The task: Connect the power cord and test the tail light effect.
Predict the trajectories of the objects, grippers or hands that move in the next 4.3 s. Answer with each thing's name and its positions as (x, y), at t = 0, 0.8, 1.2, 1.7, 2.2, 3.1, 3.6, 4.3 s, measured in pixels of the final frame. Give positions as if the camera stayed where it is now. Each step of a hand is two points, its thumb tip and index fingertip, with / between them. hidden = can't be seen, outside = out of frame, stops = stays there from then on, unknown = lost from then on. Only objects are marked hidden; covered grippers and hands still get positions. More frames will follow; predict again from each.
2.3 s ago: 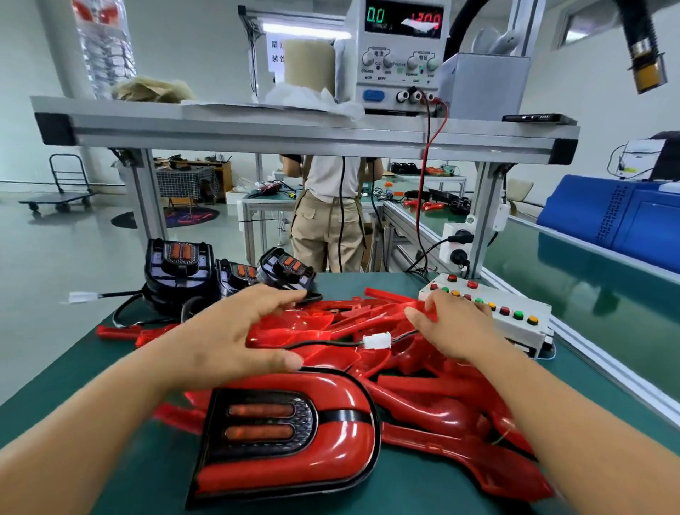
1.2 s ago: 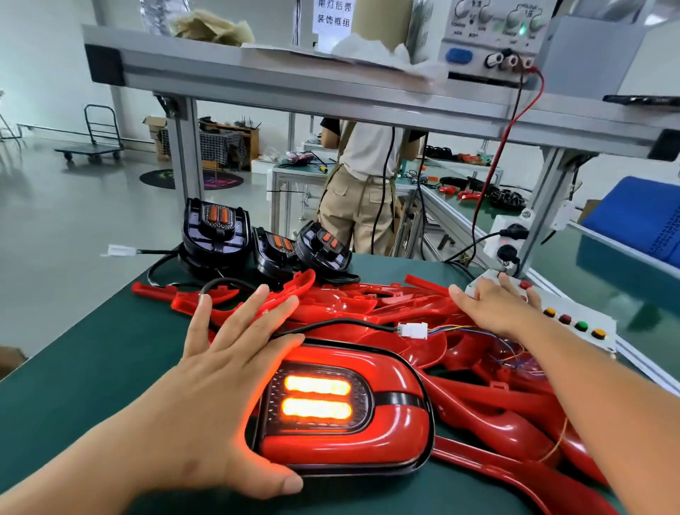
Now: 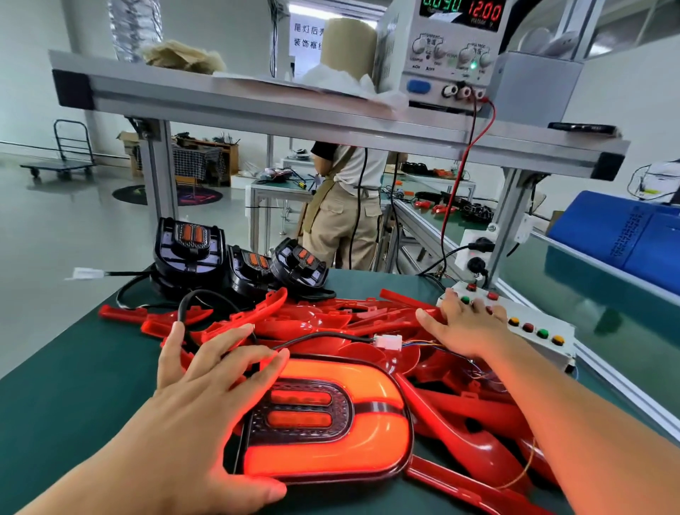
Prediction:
right hand: (418, 311)/(443, 292) (493, 318)/(513, 346) (491, 332)/(518, 338) (490, 334)/(508, 338) (489, 330)/(505, 333) (464, 321)/(485, 304) (454, 328)/(473, 306) (452, 329)/(472, 310)

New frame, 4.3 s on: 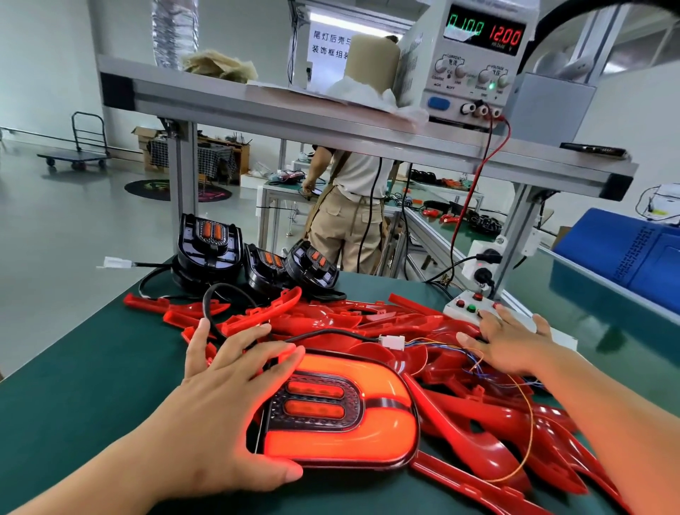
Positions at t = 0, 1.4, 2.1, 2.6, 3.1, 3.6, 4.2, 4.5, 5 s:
white test connector with colored wires: (397, 342) (397, 342) (397, 342) (397, 342) (397, 342) (399, 342) (412, 326) (412, 323) (409, 347)
left hand: (307, 462)/(294, 359) (308, 439)/(306, 347) (306, 462)/(299, 360) (303, 479)/(297, 362) (309, 450)/(309, 361) (311, 305)/(328, 281) (407, 323)/(408, 318) (416, 327)/(400, 324) (370, 305)/(401, 274)
right hand: (458, 336)/(478, 319) (430, 302)/(450, 314) (429, 306)/(448, 309) (434, 296)/(447, 318) (423, 330)/(419, 341) (402, 344)/(410, 337) (407, 327)/(416, 323) (407, 327)/(411, 320) (406, 327)/(412, 290)

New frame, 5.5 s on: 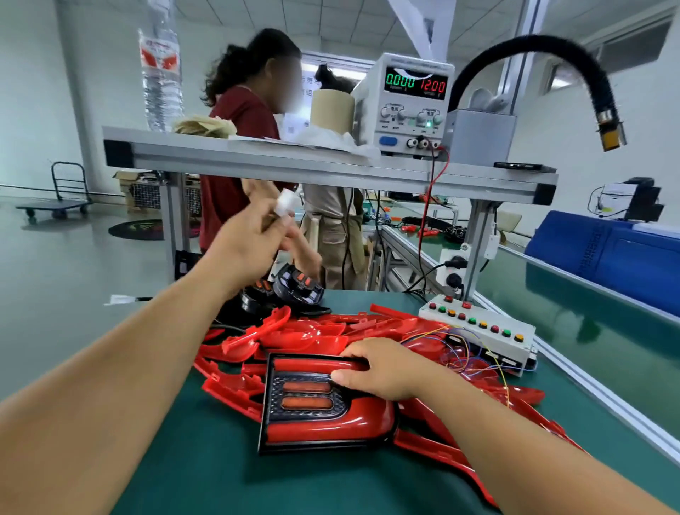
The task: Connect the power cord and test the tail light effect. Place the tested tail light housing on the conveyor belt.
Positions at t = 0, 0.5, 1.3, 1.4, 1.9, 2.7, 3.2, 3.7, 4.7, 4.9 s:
red tail light with black cable: (327, 402) (330, 401) (339, 314) (335, 308) (314, 301) (232, 172) (192, 206) (351, 330) (647, 331) (647, 336)
left hand: (286, 216)/(292, 218) (139, 228)/(150, 225) (124, 230)/(147, 243) (193, 244)/(218, 252) (311, 278)/(295, 273) (214, 160)/(233, 145) (164, 192)/(194, 179) (338, 302)/(361, 309) (616, 283)/(649, 312) (628, 301)/(655, 319)
right hand: (330, 375)/(335, 366) (316, 371)/(325, 360) (354, 290)/(349, 300) (351, 282)/(346, 297) (334, 272)/(327, 283) (208, 320)/(276, 277) (319, 331)/(296, 305) (372, 288)/(358, 284) outside/(655, 328) outside/(658, 326)

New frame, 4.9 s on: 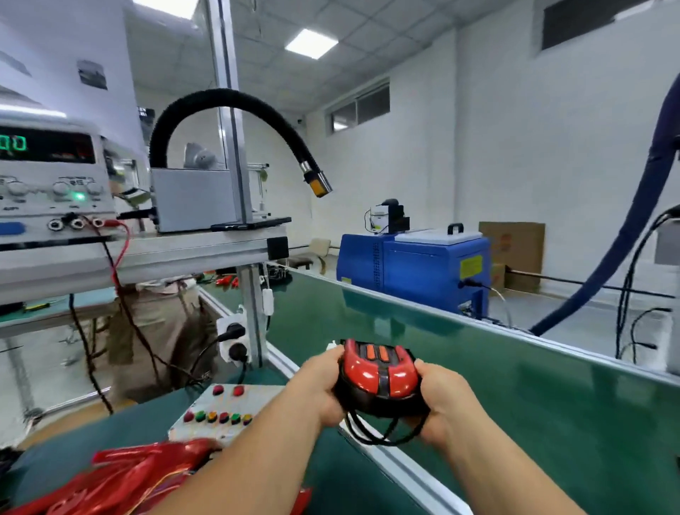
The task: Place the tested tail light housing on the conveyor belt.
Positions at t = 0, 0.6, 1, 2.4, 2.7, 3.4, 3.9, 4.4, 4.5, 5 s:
red tail light with black cable: (380, 379) (350, 341) (349, 321) hidden hidden hidden hidden hidden hidden hidden
left hand: (359, 349)/(381, 360) (330, 316)/(339, 316) (320, 313)/(334, 305) outside unknown
right hand: (408, 366)/(386, 365) (372, 343)/(354, 345) (381, 319)/(372, 310) unknown

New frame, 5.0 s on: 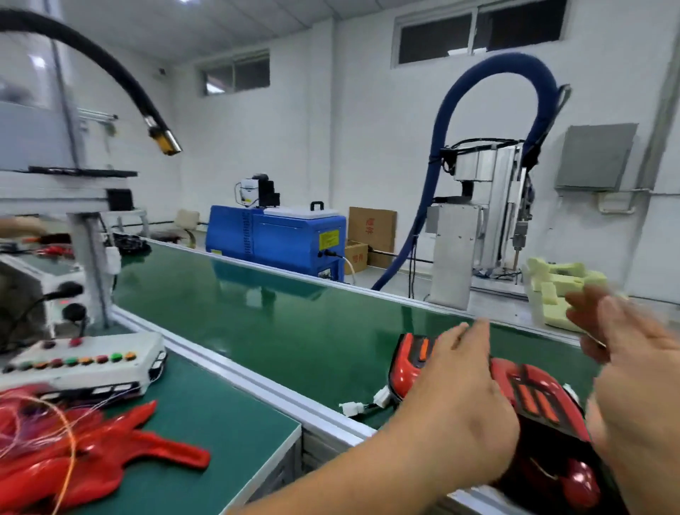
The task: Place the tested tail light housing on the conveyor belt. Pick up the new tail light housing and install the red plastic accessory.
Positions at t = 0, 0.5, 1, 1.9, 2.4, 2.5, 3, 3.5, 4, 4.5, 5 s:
left hand: (485, 371)/(476, 302) (114, 413)/(148, 357) outside outside outside outside outside outside outside outside outside
right hand: (602, 300)/(571, 287) (123, 370)/(87, 385) outside outside outside outside outside outside outside outside outside

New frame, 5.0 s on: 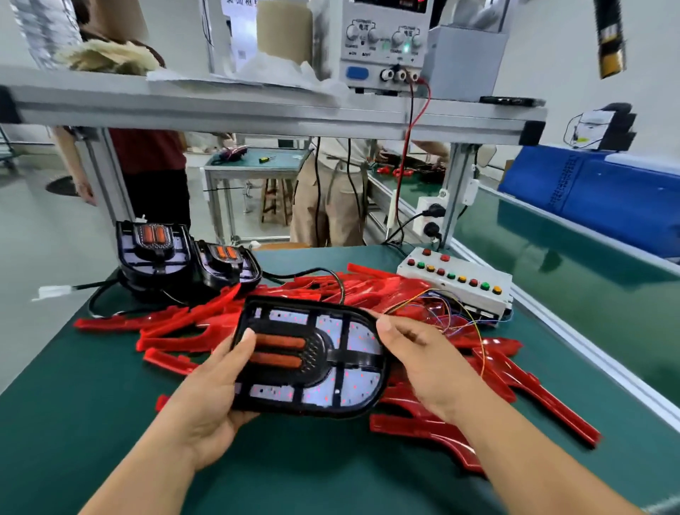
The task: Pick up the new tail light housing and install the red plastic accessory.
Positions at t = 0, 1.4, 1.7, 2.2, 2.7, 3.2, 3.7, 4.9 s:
black tail light housing: (309, 357) (276, 339) (275, 338) (298, 341) (294, 339) (291, 338) (303, 340) (317, 332)
curved red plastic trim piece: (409, 399) (407, 379) (411, 361) (318, 350) (313, 368) (309, 361) (311, 368) (324, 362)
left hand: (260, 328)/(280, 325) (212, 336)/(246, 326) (210, 337)/(247, 324) (237, 335)/(253, 317) (238, 340)/(246, 314) (290, 383)/(250, 321) (285, 390)/(252, 317) (269, 372)/(271, 324)
right hand: (372, 322)/(350, 322) (438, 389)/(434, 377) (461, 343)/(441, 331) (366, 304)/(359, 316) (360, 306)/(361, 328) (345, 309)/(357, 314) (350, 334)/(328, 331) (368, 336)/(345, 325)

